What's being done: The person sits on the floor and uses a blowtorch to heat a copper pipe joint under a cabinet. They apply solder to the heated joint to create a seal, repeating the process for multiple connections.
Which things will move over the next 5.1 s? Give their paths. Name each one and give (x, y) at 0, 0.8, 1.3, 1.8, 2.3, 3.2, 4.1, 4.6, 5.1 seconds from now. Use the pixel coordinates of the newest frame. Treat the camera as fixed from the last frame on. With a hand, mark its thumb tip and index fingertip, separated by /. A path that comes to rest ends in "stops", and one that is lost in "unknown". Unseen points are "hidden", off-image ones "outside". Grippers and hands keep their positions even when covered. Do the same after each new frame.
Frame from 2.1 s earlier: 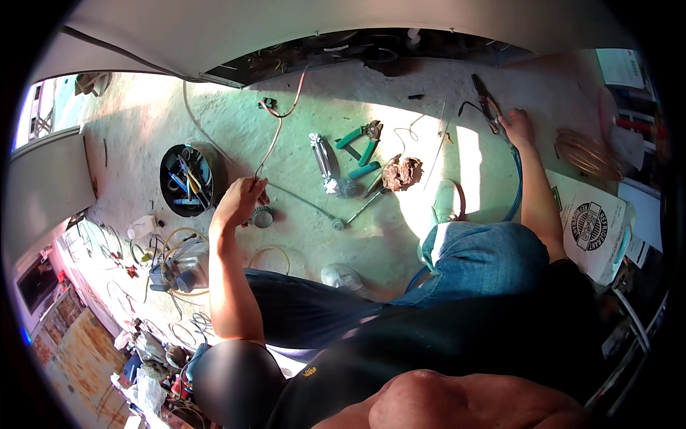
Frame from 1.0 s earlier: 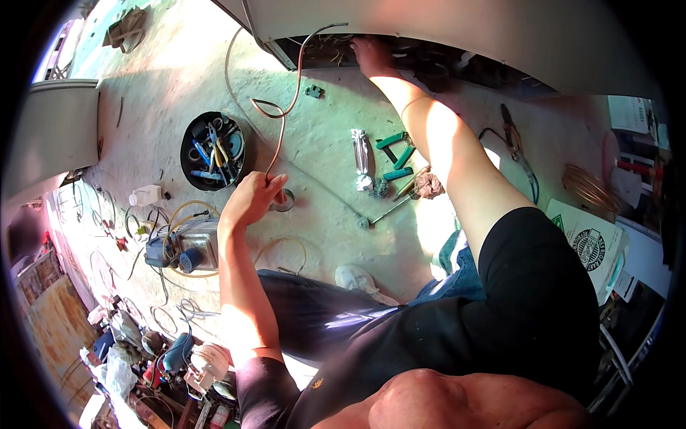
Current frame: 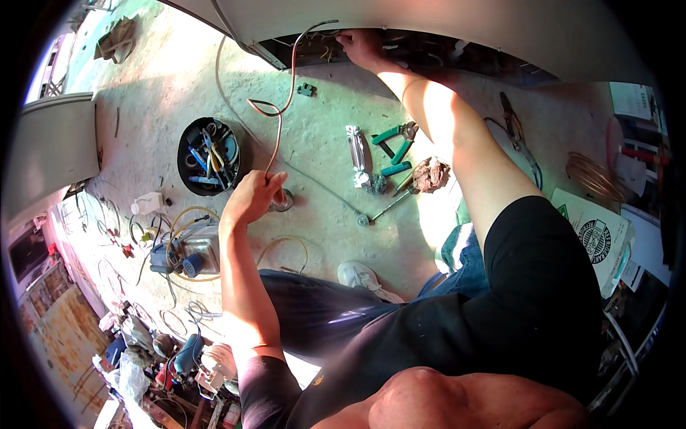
bent copper tube with pressure gauge: (280, 124) (313, 110) (293, 105) (296, 100) (282, 101) (291, 117) (309, 110) (306, 124) (283, 121)
left hand: (283, 177)/(279, 199) (295, 155)/(289, 179) (282, 136)/(278, 149) (287, 124)/(281, 144) (278, 140)/(269, 156) (280, 148)/(277, 171) (285, 142)/(277, 169) (286, 155)/(279, 186) (272, 142)/(272, 175)
right hand: (335, 40)/(338, 37) (392, 94)/(387, 90) (537, 206)/(537, 198) (575, 324)/(577, 321) (519, 212)/(518, 211) (503, 91)/(503, 88) (491, 115)/(490, 113) (410, 130)/(410, 131) (293, 109)/(298, 126)

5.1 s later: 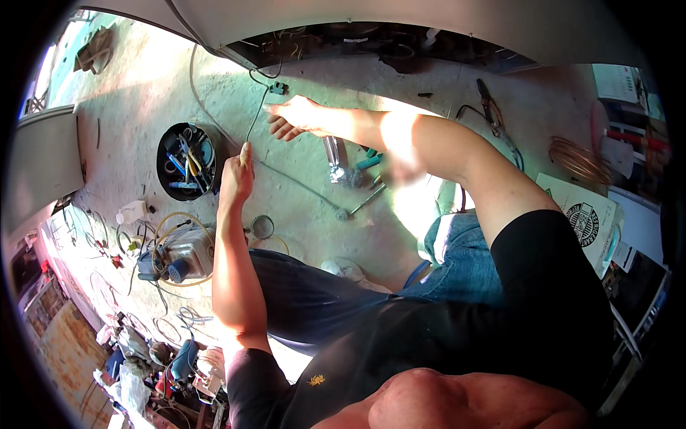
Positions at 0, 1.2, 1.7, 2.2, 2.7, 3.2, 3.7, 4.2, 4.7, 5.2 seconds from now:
large pliers with worn brown handles: (489, 102) (489, 102) (489, 102) (489, 102) (489, 102) (489, 102) (482, 103) (496, 92) (533, 105) (368, 91)
left hand: (245, 142)/(247, 175) (247, 133)/(242, 161) (248, 132)/(243, 161) (257, 135)/(250, 164) (263, 136)/(254, 169) (254, 136)/(247, 166) (247, 138)/(240, 167) (250, 138)/(244, 169) (255, 135)/(247, 163) (256, 135)/(249, 163)
right hand: (264, 108)/(270, 124) (291, 105)/(294, 118) (342, 112)/(346, 124) (347, 108)/(350, 119) (358, 106)/(360, 115) (457, 110)/(464, 115) (497, 118)/(501, 117) (510, 108)/(515, 104) (524, 123)/(524, 121) (381, 97)/(365, 93)

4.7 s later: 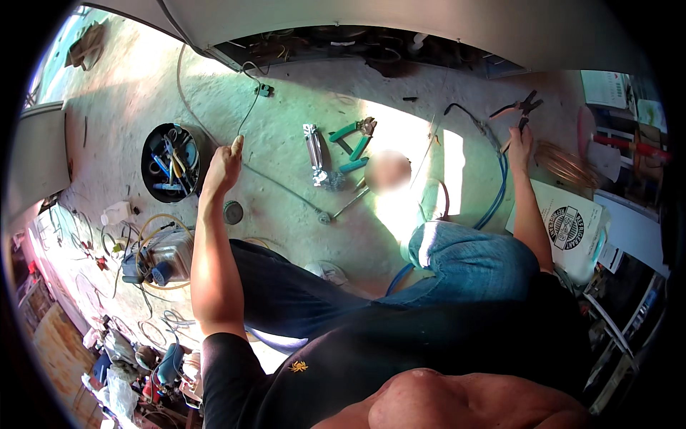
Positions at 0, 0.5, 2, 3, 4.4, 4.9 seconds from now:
bent copper tube with pressure gauge: (245, 116) (247, 117) (250, 116) (253, 120) (263, 138) (265, 130)
large pliers with worn brown handles: (520, 110) (350, 96) (320, 75) (321, 78) (344, 125) hidden
left hand: (240, 137)/(231, 165) (241, 137)/(233, 165) (243, 139)/(235, 169) (248, 143)/(240, 174) (265, 149)/(269, 176) (270, 156)/(276, 172)
right hand: (511, 128)/(510, 126) (366, 101)/(350, 97) (314, 78)/(309, 85) (315, 80)/(312, 88) (313, 118)/(319, 109) (255, 78)/(262, 86)

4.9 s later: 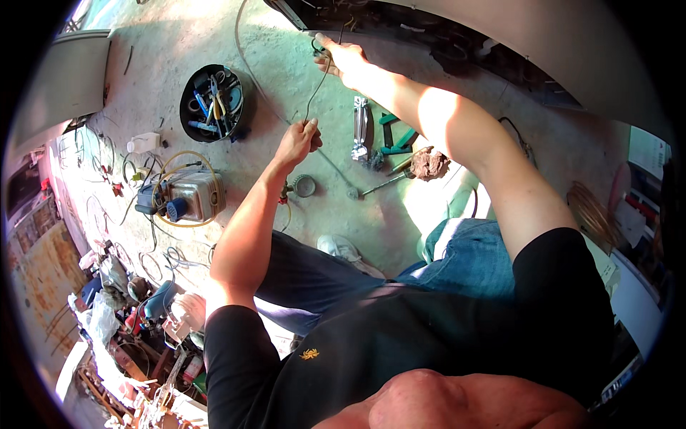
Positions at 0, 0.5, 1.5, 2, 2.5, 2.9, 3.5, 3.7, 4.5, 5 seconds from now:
bent copper tube with pressure gauge: (315, 92) (296, 121) (301, 108) (306, 105) (331, 111) (331, 109) (324, 136) (324, 136) (315, 123) (300, 121)
left hand: (315, 119)/(317, 136) (290, 155)/(285, 164) (296, 156)/(296, 176) (299, 152)/(287, 153) (292, 152)/(275, 138) (319, 154)/(309, 148) (252, 194)/(249, 185) (288, 210)/(280, 199) (299, 188)/(299, 196) (282, 196)/(281, 204)
right hand: (317, 40)/(322, 49) (310, 40)/(319, 50) (316, 41)/(332, 45) (454, 201)/(451, 197) (502, 165)/(504, 169) (474, 107)/(474, 120) (381, 181)/(383, 166) (375, 165)/(384, 155) (325, 90)/(329, 92) (311, 87)/(311, 80)

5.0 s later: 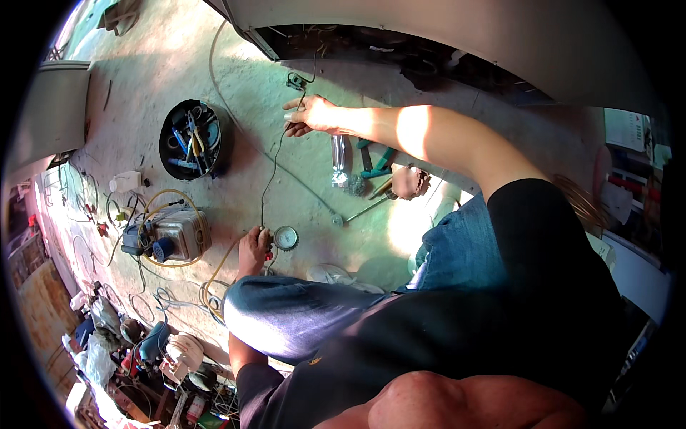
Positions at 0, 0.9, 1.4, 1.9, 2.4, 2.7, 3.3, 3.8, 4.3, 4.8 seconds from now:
bent copper tube with pressure gauge: (278, 153) (283, 155) (284, 144) (286, 146) (282, 141) (288, 137) stops
dark rag: (421, 77) (421, 77) (421, 77) (421, 77) (421, 77) (422, 80) (432, 98) (320, 82) (319, 67) (318, 70)
left hand: (267, 230)/(267, 238) (283, 222)/(284, 229) (279, 216)/(279, 225) (274, 216)/(271, 222) (275, 217)/(270, 216) (257, 221)/(252, 213) (316, 203)/(309, 181) (319, 201)/(307, 182) (309, 218)/(296, 200) (307, 220)/(295, 201)
right hand: (286, 117)/(286, 110) (297, 91)/(292, 106) (297, 75)/(288, 80) (301, 76)/(292, 82) (328, 105)/(336, 116) (421, 80)/(427, 84) (429, 100)/(430, 103) (340, 79)/(333, 77) (337, 59)/(340, 58) (338, 63)/(354, 60)

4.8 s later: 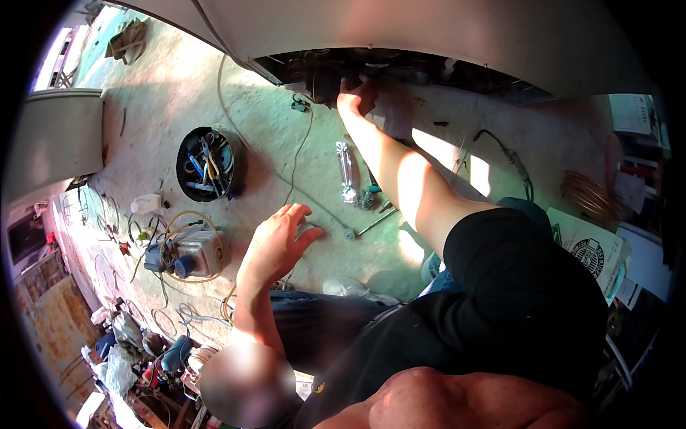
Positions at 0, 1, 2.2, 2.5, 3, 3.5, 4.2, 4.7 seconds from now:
left hand: (318, 232)/(307, 215) (319, 232)/(309, 215) (318, 228)/(307, 213) (311, 227)/(302, 214) (297, 195)/(288, 186) (298, 124)/(294, 128) (389, 188)/(381, 183) (345, 171)/(340, 168)
right hand: (347, 79)/(362, 75) (324, 101)/(329, 74) (328, 108)/(331, 79) (327, 105)/(330, 77) (336, 100)/(345, 99) (459, 140)/(465, 138) (449, 257)/(445, 253) (447, 250)/(455, 256)

